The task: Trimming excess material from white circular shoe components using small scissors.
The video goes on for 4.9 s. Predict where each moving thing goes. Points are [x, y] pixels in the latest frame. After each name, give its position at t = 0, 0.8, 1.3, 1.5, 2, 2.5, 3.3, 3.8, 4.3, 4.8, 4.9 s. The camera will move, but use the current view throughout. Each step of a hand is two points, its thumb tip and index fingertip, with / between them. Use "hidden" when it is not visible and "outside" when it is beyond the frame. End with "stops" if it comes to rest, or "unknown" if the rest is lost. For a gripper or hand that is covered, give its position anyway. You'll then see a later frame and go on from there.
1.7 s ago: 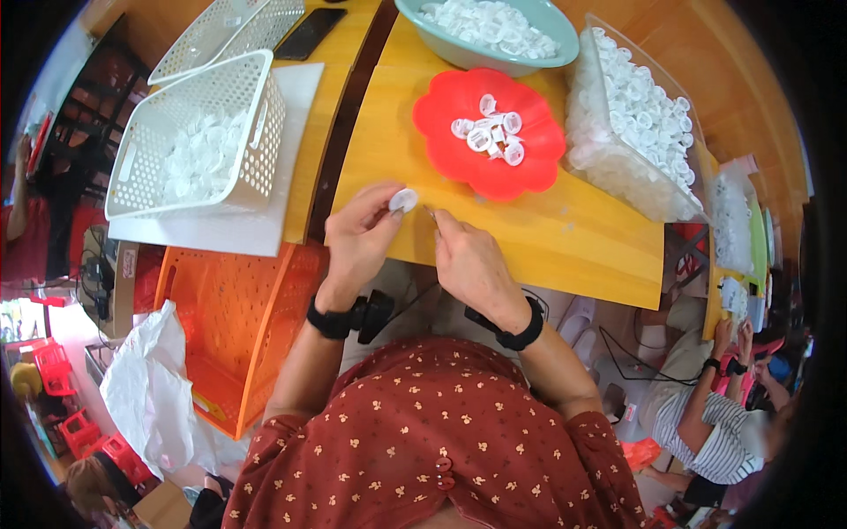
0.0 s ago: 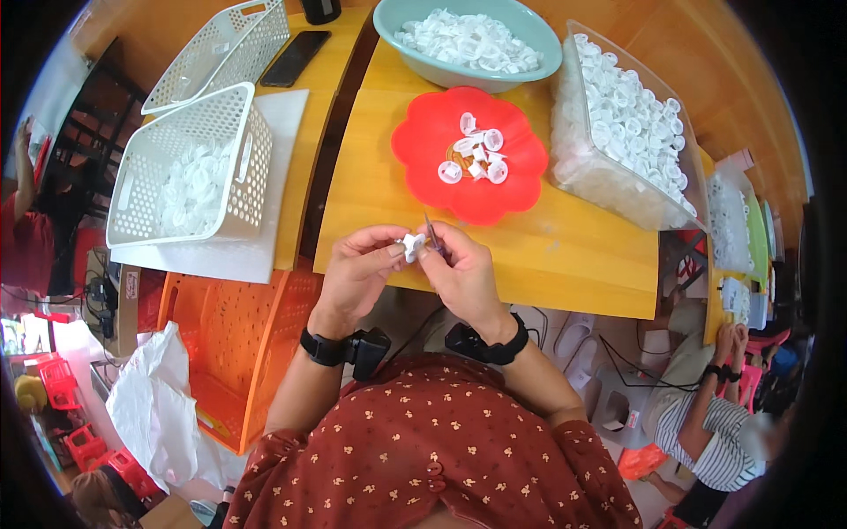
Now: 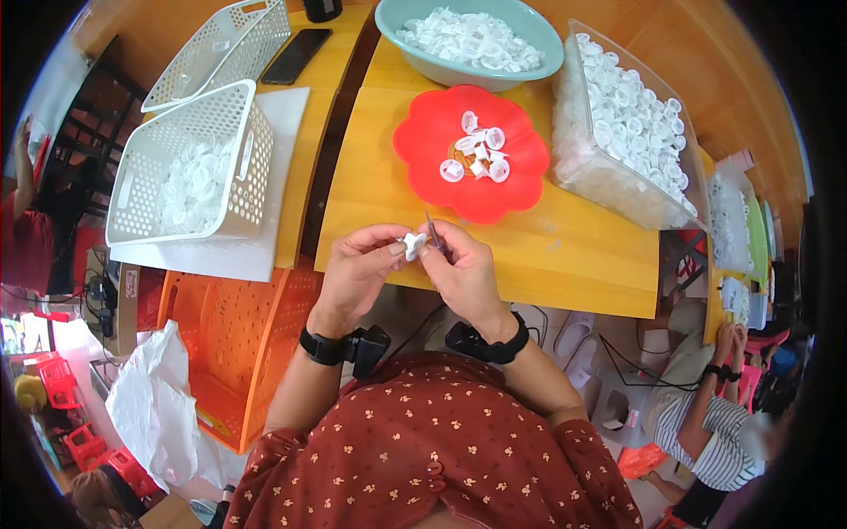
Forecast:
small scissors: [433, 234] [416, 229] [404, 243] [403, 242] [410, 240] [404, 232] stops
white circular shoe component: [414, 243] [390, 227] [389, 226] [388, 226] [391, 226] stops
left hand: [398, 248]/[406, 231] [383, 237]/[389, 208] [384, 237]/[388, 210] [384, 236]/[389, 210] [386, 237]/[390, 211] [388, 237]/[391, 211] [392, 239]/[395, 217] [387, 236]/[385, 208] stops
right hand: [422, 247]/[417, 237] [418, 249]/[412, 231] [414, 262]/[402, 231] [416, 261]/[402, 233] [423, 260]/[410, 236] [423, 258]/[412, 232] [421, 256]/[416, 238] [411, 256]/[401, 238] [409, 256]/[398, 246] stops

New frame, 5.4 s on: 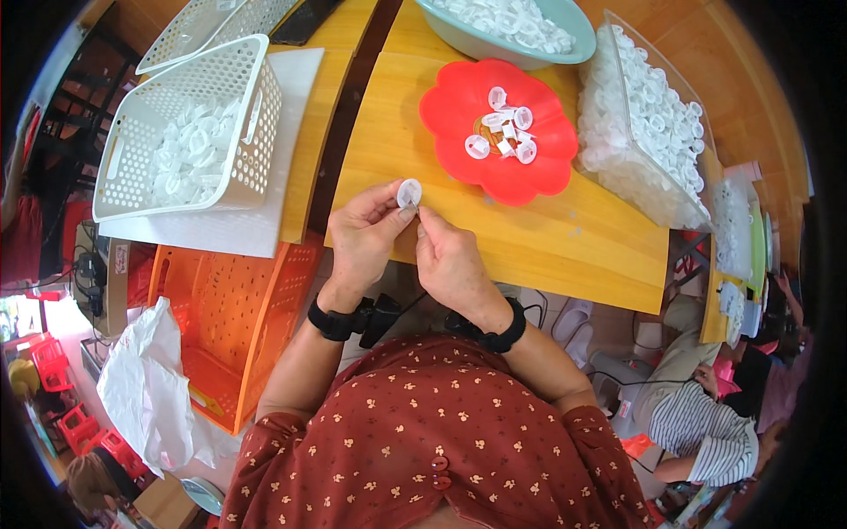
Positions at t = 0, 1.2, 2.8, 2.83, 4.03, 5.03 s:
small scissors: hidden [467, 247] [428, 220] stops
white circular shoe component: [409, 193] [436, 246] [415, 200] stops
left hand: [408, 209]/[405, 182] [434, 267]/[434, 222] [413, 216]/[411, 188] [414, 216]/[412, 188] [411, 213]/[416, 189] [413, 215]/[418, 195]
right hand: [420, 232]/[417, 215] [457, 255]/[456, 238] [434, 242]/[428, 219] [434, 242]/[428, 219] [437, 243]/[435, 212] [447, 243]/[449, 224]

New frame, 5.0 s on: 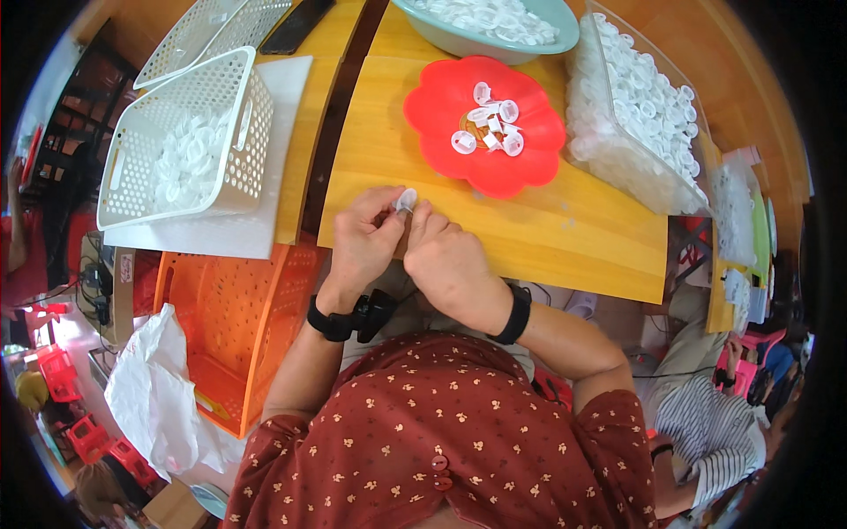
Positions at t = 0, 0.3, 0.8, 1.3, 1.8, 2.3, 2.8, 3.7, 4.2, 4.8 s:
small scissors: [416, 212] [417, 212] [413, 213] [419, 210] [413, 208] [424, 215] [446, 216] [467, 218] [464, 210] [434, 202]
white circular shoe component: [406, 200] [405, 200] [406, 205] [398, 199] [398, 201] [404, 202] [334, 175] hidden hidden hidden
white circular shoe component: [463, 142] [463, 142] [463, 142] [463, 142] [463, 142] [463, 142] [463, 142] [442, 169] [426, 189] [398, 193]
left hand: [401, 214]/[406, 194] [400, 212]/[404, 189] [400, 217]/[407, 195] [396, 212]/[397, 185] [395, 213]/[398, 187] [395, 214]/[401, 191] [335, 190]/[325, 161] [455, 151]/[461, 143] [408, 194]/[418, 169] [393, 202]/[394, 176]
right hand: [437, 239]/[437, 220] [438, 243]/[439, 227] [435, 246]/[436, 227] [437, 242]/[438, 230] [433, 242]/[436, 232] [437, 233]/[437, 237] [453, 232]/[441, 222] [468, 229]/[452, 222] [451, 222]/[446, 219] [432, 223]/[428, 200]

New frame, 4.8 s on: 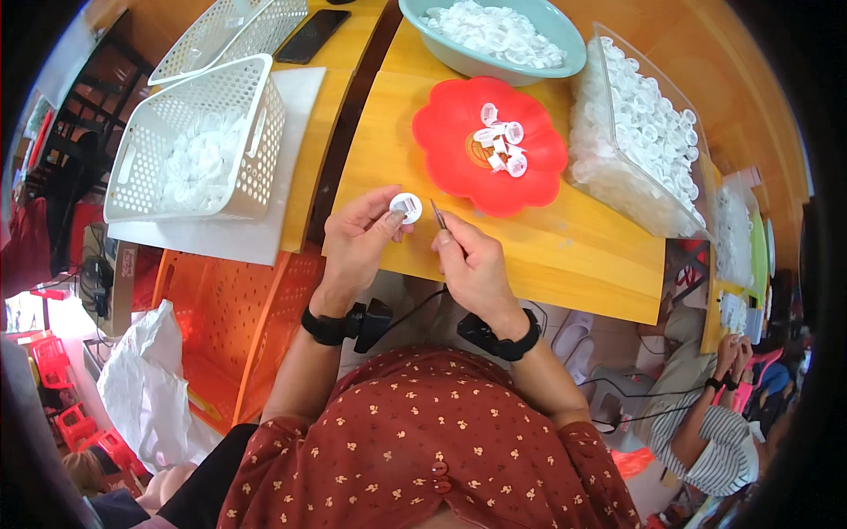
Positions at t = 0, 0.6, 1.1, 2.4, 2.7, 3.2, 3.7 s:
small scissors: [439, 218] [424, 231] [429, 230] [431, 230] [429, 230] [422, 226] hidden
white circular shoe component: [405, 208] [410, 212] [411, 212] [415, 211] [415, 209] [413, 210] [421, 221]
left hand: [400, 216]/[402, 191] [402, 217]/[407, 196] [405, 219]/[410, 198] [414, 223]/[414, 197] [414, 225]/[413, 198] [413, 226]/[412, 202] [415, 229]/[423, 213]
right hand: [437, 239]/[434, 216] [434, 253]/[422, 219] [440, 250]/[428, 224] [439, 247]/[422, 237] [436, 247]/[420, 232] [427, 251]/[420, 231] [444, 260]/[442, 241]

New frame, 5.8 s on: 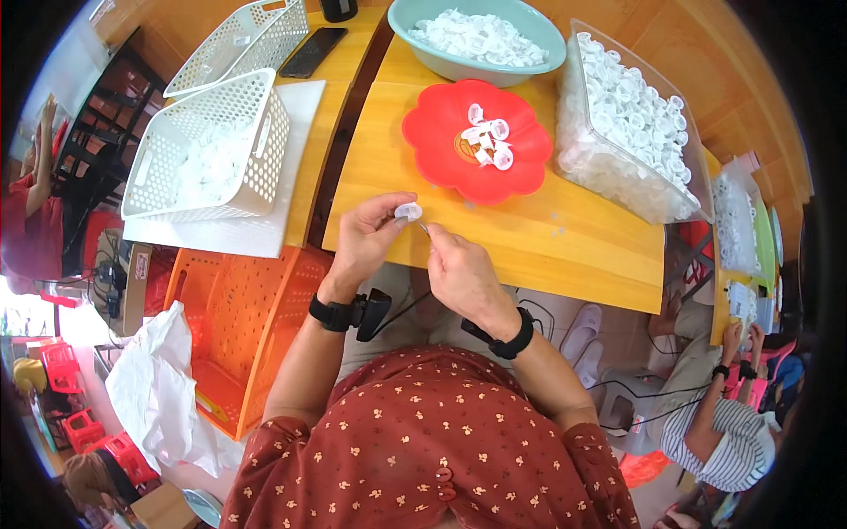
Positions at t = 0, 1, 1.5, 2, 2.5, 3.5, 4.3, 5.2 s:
small scissors: [423, 226] [447, 234] [468, 248] [467, 250] [453, 235] [432, 219] [417, 225] [422, 220]
white circular shoe component: [409, 212] [198, 157] hidden hidden hidden hidden hidden hidden
white circular shoe component: [471, 135] [471, 135] [471, 135] [455, 151] [426, 217] [407, 216] [404, 209] [403, 206]
left hand: [407, 220]/[411, 197] [210, 166]/[186, 148] [452, 160]/[466, 140] [450, 167]/[447, 151] [414, 227]/[422, 209] [404, 224]/[408, 204] [401, 218]/[402, 194] [400, 215]/[401, 194]
right hand: [433, 252]/[432, 226] [452, 251]/[440, 230] [469, 243]/[447, 236] [468, 246]/[447, 240] [447, 208]/[438, 227] [413, 225]/[416, 225] [429, 244]/[418, 214] [433, 238]/[422, 215]

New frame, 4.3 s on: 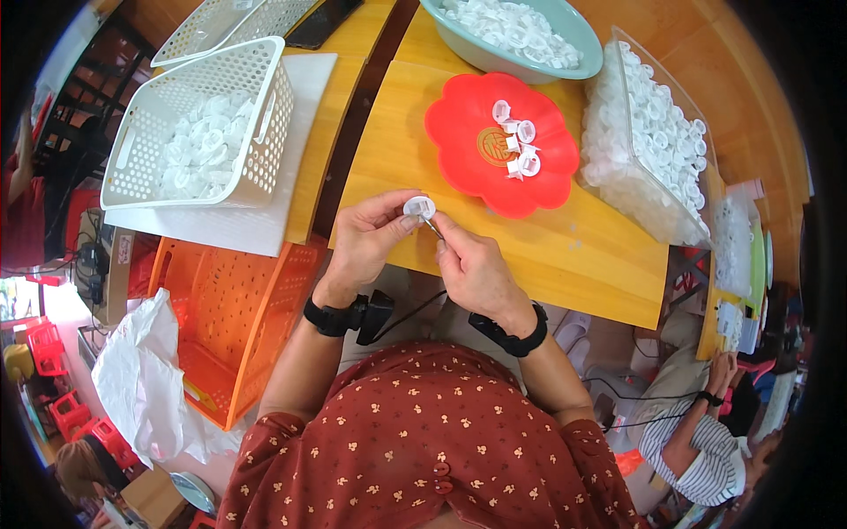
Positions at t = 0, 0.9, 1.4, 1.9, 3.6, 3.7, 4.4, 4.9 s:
small scissors: [433, 227] [438, 223] [437, 223] [437, 223] [437, 220] [437, 220] [438, 221] [454, 236]
white circular shoe component: [420, 209] [419, 206] [421, 210] [420, 203] [419, 208] [420, 208] [425, 210] [223, 145]
left hand: [416, 219]/[418, 192] [416, 216]/[417, 191] [419, 221]/[423, 198] [420, 215]/[421, 191] [418, 217]/[423, 195] [418, 217]/[423, 194] [421, 220]/[428, 201] [251, 161]/[222, 134]
right hand: [444, 250]/[434, 215] [450, 244]/[438, 216] [452, 247]/[445, 224] [441, 239]/[426, 229] [454, 254]/[457, 238] [453, 253]/[457, 238] [446, 247]/[443, 232] [462, 257]/[452, 231]

